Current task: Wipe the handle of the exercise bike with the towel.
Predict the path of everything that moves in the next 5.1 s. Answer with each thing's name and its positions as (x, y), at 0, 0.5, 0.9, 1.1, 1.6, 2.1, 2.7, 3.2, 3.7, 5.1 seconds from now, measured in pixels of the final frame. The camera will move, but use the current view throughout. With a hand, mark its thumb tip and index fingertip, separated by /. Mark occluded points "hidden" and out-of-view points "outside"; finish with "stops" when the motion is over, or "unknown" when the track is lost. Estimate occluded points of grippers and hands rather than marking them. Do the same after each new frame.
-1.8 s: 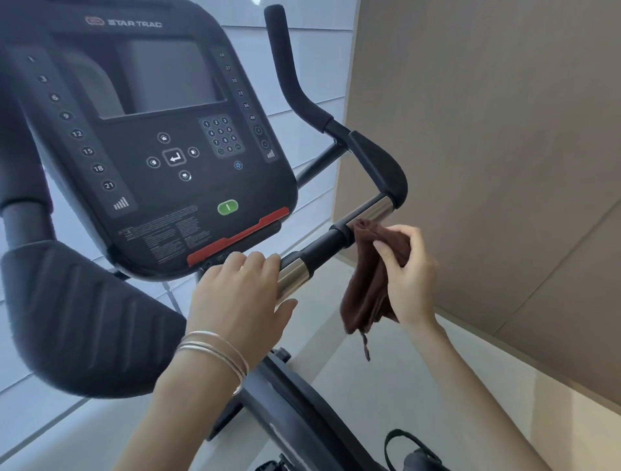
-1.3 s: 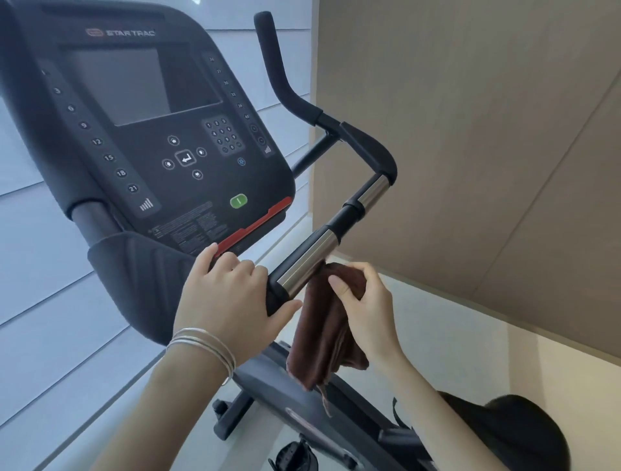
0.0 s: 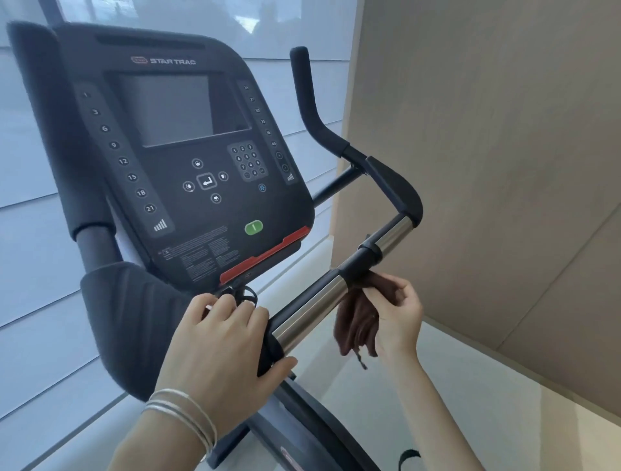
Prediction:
brown towel: (360, 313) (400, 269) (412, 255) (434, 260) (407, 204) (423, 200) (379, 230) (312, 306) (337, 380) (403, 255)
left hand: (295, 359)/(252, 349) (314, 329)/(277, 313) (315, 332)/(284, 308) (315, 334)/(286, 308) (318, 334)/(289, 305) (316, 341)/(292, 309) (314, 337)/(288, 287) (272, 377)/(231, 345) (277, 381)/(235, 341) (283, 354)/(242, 349)
right hand: (364, 288)/(376, 278) (390, 273)/(400, 257) (409, 243)/(419, 233) (435, 240)/(442, 225) (394, 187)/(393, 177) (423, 175)/(424, 167) (365, 233)/(362, 224) (298, 312)/(305, 289) (326, 351)/(337, 323) (412, 229)/(417, 220)

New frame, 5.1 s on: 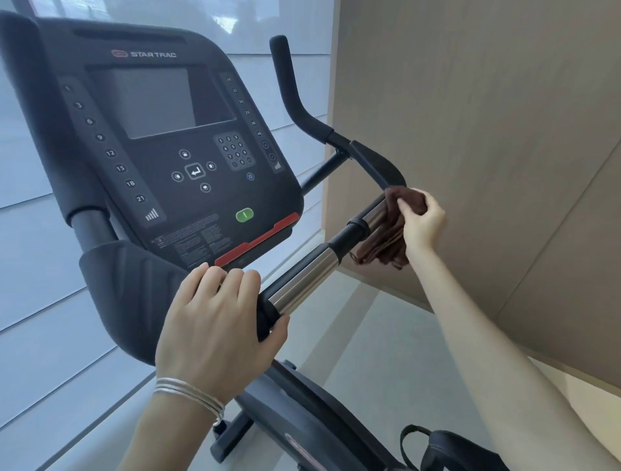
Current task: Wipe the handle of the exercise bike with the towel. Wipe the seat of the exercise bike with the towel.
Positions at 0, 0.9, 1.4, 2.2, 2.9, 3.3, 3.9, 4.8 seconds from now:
brown towel: (390, 227) outside outside (528, 436) outside outside outside (470, 444)
left hand: (282, 314)/(243, 312) outside/(458, 447) outside/(464, 426) (461, 464)/(441, 422) outside/(457, 449) outside outside outside
right hand: (398, 201)/(402, 193) outside outside (517, 445)/(516, 429) outside outside outside (473, 432)/(462, 451)

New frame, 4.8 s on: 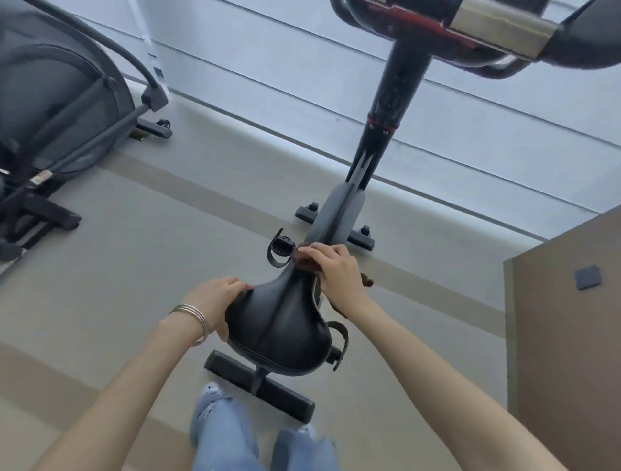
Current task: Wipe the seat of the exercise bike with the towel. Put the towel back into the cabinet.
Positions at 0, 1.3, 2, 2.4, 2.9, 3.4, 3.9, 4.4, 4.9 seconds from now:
brown towel: (310, 259) (264, 294) (227, 326) (299, 307) (267, 281) (342, 270) (272, 319) outside outside
left hand: (225, 338)/(250, 288) (279, 344)/(228, 336) (302, 343)/(250, 358) (306, 349)/(250, 357) (307, 348)/(252, 353) (307, 353)/(251, 359) (265, 435)/(224, 419) outside outside
right hand: (320, 266)/(302, 249) (275, 292)/(251, 298) (239, 314)/(213, 338) (307, 293)/(296, 321) (280, 276)/(256, 281) (332, 250)/(317, 241) (276, 321)/(256, 318) outside outside

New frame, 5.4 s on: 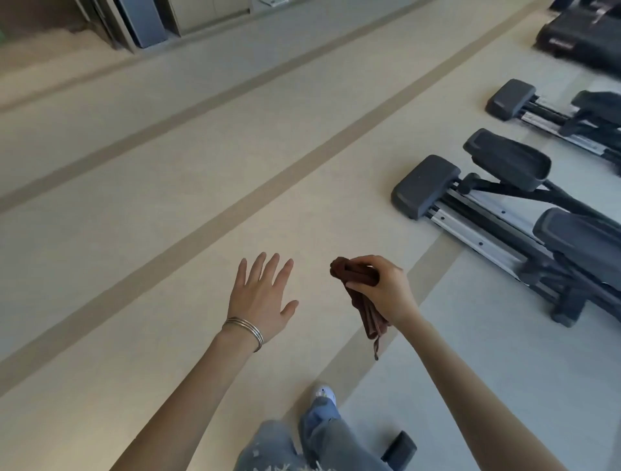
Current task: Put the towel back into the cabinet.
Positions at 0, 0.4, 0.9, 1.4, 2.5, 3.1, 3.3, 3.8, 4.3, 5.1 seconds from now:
brown towel: (361, 293) (352, 225) (340, 126) (345, 73) outside outside outside outside outside outside
left hand: (297, 293)/(289, 252) (294, 234)/(285, 202) (295, 131)/(286, 107) (310, 83)/(301, 66) (273, 2)/outside outside outside outside outside outside
right hand: (348, 283)/(350, 264) (339, 214)/(340, 198) (331, 119)/(331, 104) (336, 66)/(333, 49) outside outside outside outside outside outside

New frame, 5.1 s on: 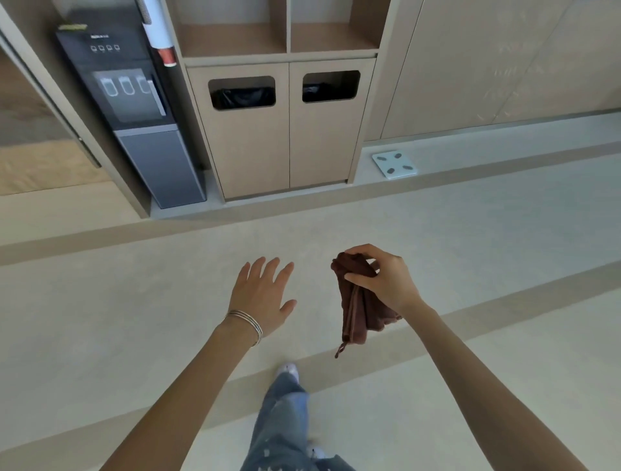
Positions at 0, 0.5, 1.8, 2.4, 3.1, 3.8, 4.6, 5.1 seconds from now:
brown towel: (360, 299) (351, 167) (354, 68) (335, 42) (330, 41) (332, 40) (330, 47) (332, 46)
left hand: (296, 293)/(292, 255) (307, 167)/(303, 142) (327, 71)/(324, 56) (319, 46)/(314, 35) (322, 43)/(318, 32) (316, 40)/(311, 29) (317, 47)/(322, 42) (333, 45)/(329, 43)
right hand: (348, 276)/(345, 255) (342, 152)/(341, 136) (347, 58)/(346, 50) (326, 29)/(327, 27) (335, 36)/(335, 35) (325, 31)/(321, 36) (343, 41)/(342, 42) (344, 45)/(341, 45)

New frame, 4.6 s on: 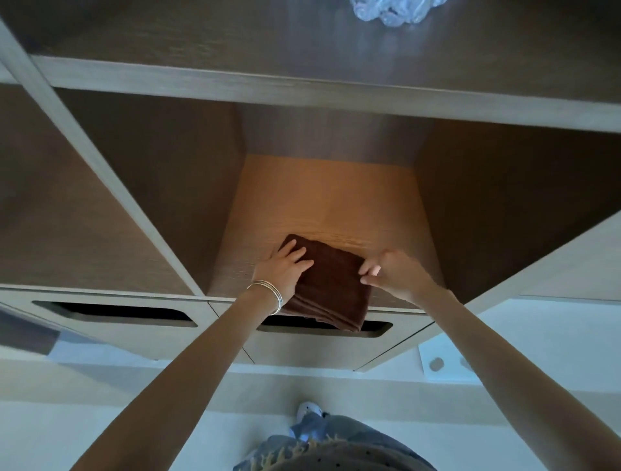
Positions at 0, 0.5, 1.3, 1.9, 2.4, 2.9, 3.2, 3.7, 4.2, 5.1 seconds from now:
brown towel: (325, 282) (333, 276) (333, 280) (344, 292) (339, 300) (347, 270) (355, 261) (356, 262) (380, 238) (386, 186)
left hand: (292, 273)/(313, 254) (333, 278)/(331, 256) (309, 242)/(299, 229) (324, 279)/(327, 269) (332, 331)/(318, 306) (326, 285)/(324, 268) (332, 276)/(334, 259) (331, 282)/(325, 273) (358, 255)/(357, 238) (382, 208)/(382, 188)
right hand: (360, 278)/(358, 276) (360, 291)/(358, 276) (345, 244)/(339, 231) (376, 277)/(370, 269) (365, 307)/(363, 297) (363, 282)/(362, 271) (378, 285)/(375, 274) (375, 293)/(372, 282) (397, 260)/(393, 252) (411, 200)/(401, 184)

